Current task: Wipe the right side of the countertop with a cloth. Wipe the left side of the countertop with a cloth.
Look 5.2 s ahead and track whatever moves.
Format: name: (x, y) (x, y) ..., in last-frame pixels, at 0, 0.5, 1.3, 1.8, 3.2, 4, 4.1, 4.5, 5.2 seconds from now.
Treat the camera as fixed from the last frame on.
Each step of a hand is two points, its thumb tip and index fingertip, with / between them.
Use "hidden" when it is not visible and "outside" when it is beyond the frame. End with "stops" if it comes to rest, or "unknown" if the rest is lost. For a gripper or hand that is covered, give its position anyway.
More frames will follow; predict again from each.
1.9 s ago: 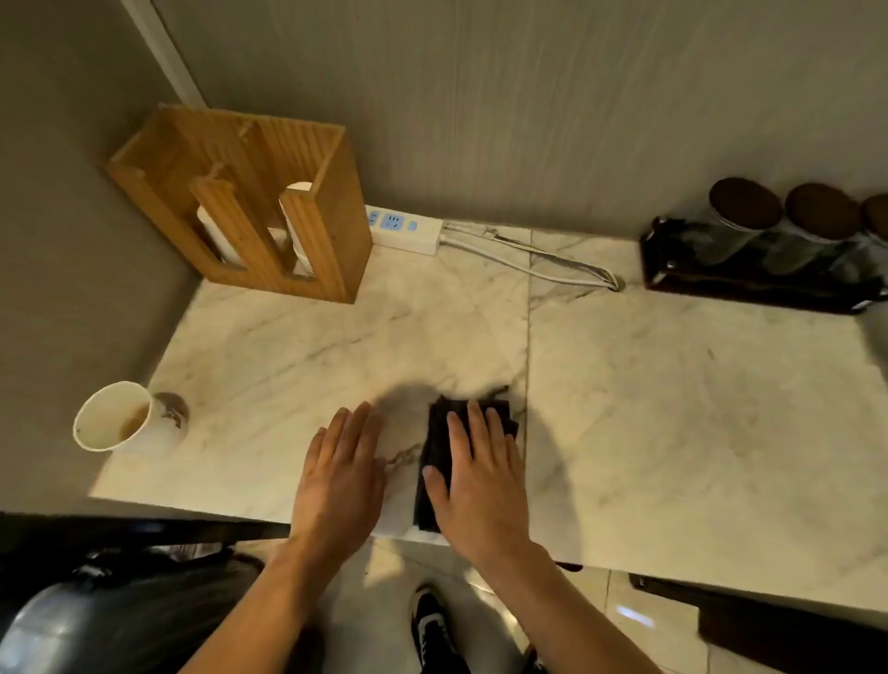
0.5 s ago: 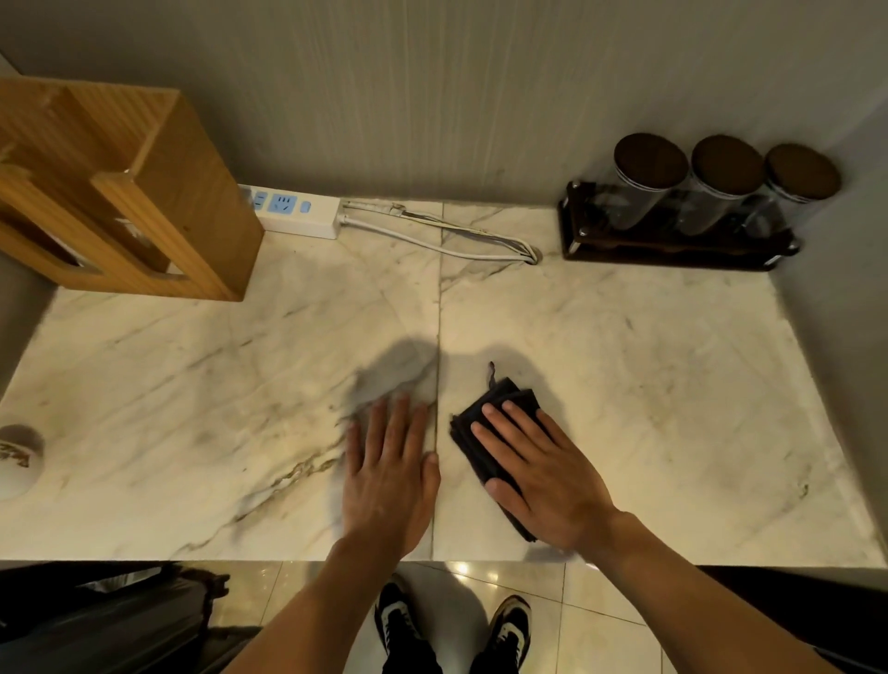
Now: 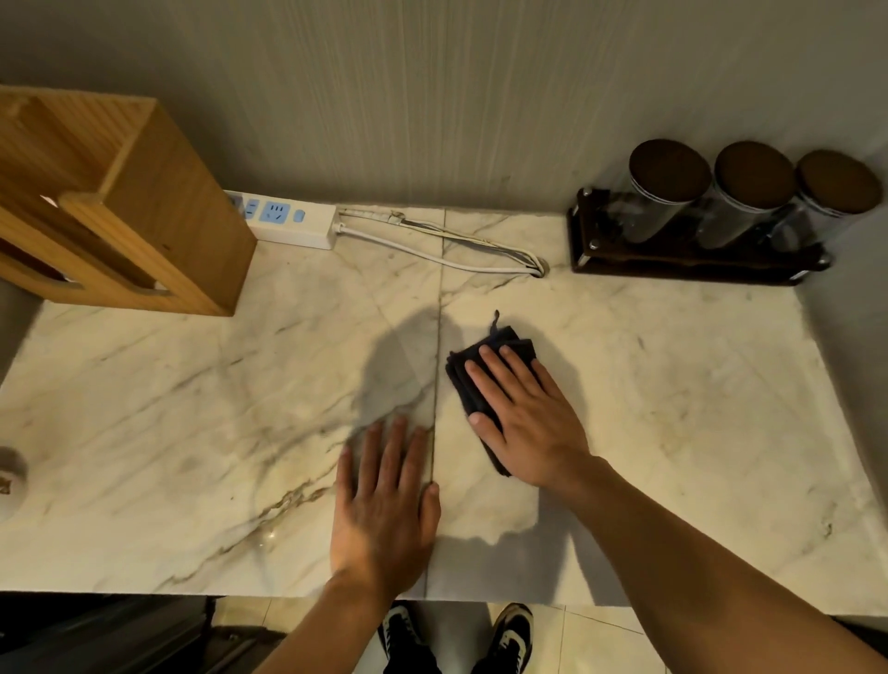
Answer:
dark folded cloth: (498, 393) (531, 345) (583, 457) (592, 522) (606, 381) (635, 349) (643, 368) (672, 465) (705, 534)
left hand: (428, 484)/(413, 431) (428, 483)/(416, 430) (429, 483)/(414, 433) (438, 486)/(423, 438) (454, 484)/(423, 435) (457, 483)/(424, 434) (457, 482)/(426, 433) (459, 486)/(427, 429) (547, 498)/(530, 441)
right hand: (476, 407)/(476, 358) (499, 336)/(519, 300) (546, 449)/(574, 409) (559, 535)/(567, 473) (580, 388)/(582, 341) (605, 341)/(634, 311) (612, 357)/(642, 328) (637, 451)/(668, 416) (680, 549)/(681, 486)

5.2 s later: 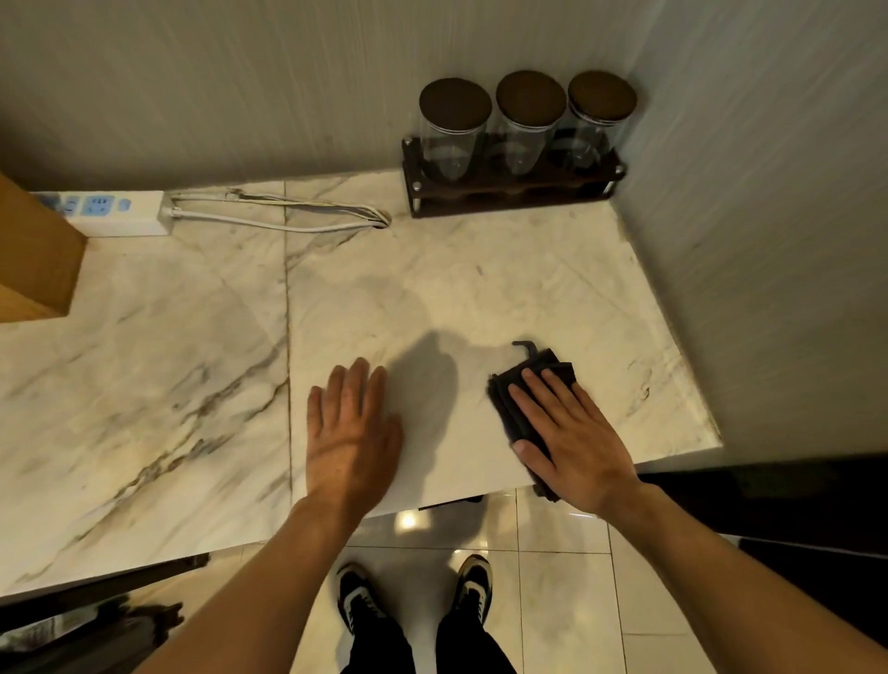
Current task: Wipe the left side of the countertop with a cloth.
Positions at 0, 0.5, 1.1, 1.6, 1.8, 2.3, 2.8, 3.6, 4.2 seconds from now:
dark folded cloth: (538, 417) (536, 364) (517, 278) (540, 255) (553, 278) (581, 369) (608, 393) (585, 246) (605, 265)
left hand: (395, 417)/(378, 372) (433, 409)/(414, 370) (434, 415)/(413, 373) (436, 409)/(412, 372) (436, 409)/(411, 376) (440, 406)/(415, 362) (436, 408)/(412, 368) stops
right hand: (519, 434)/(517, 382) (520, 383)/(512, 336) (494, 285)/(497, 247) (513, 249)/(534, 222) (527, 274)/(553, 247) (547, 364)/(573, 327) (586, 407)/(583, 359) (549, 245)/(568, 213) (581, 261)/(601, 233)

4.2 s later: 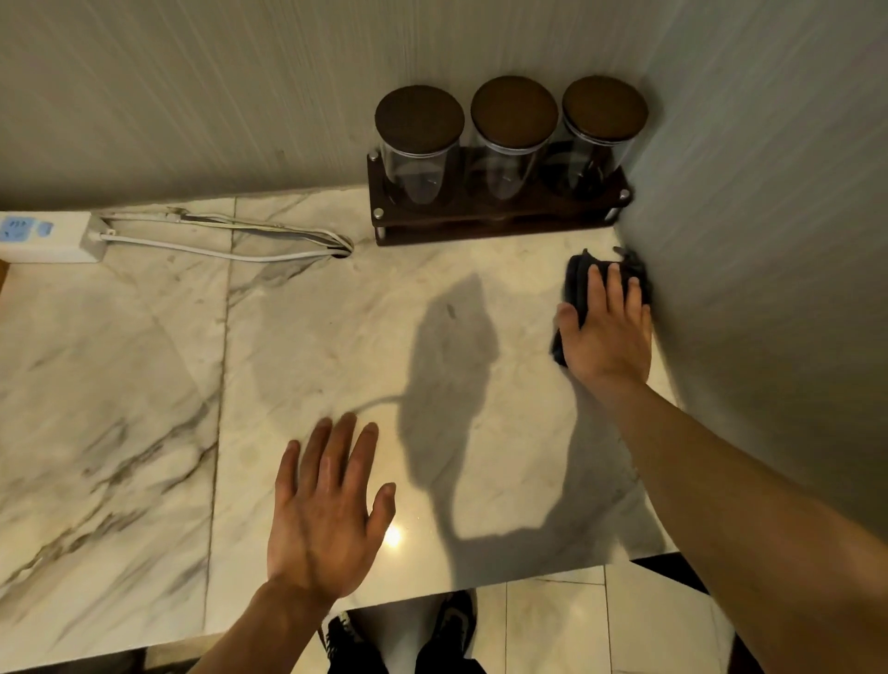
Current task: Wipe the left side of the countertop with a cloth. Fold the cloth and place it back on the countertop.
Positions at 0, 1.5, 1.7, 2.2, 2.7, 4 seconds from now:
dark folded cloth: (601, 310) (542, 593) (421, 628) outside outside (133, 511)
left hand: (384, 487)/(365, 431) (328, 580)/(317, 517) (258, 587)/(264, 524) (61, 658)/(157, 633) outside/(112, 646) (92, 576)/(70, 601)
right hand: (572, 305)/(599, 269) (518, 597)/(540, 542) (397, 626)/(419, 562) outside (181, 623)/outside (175, 432)/(179, 400)

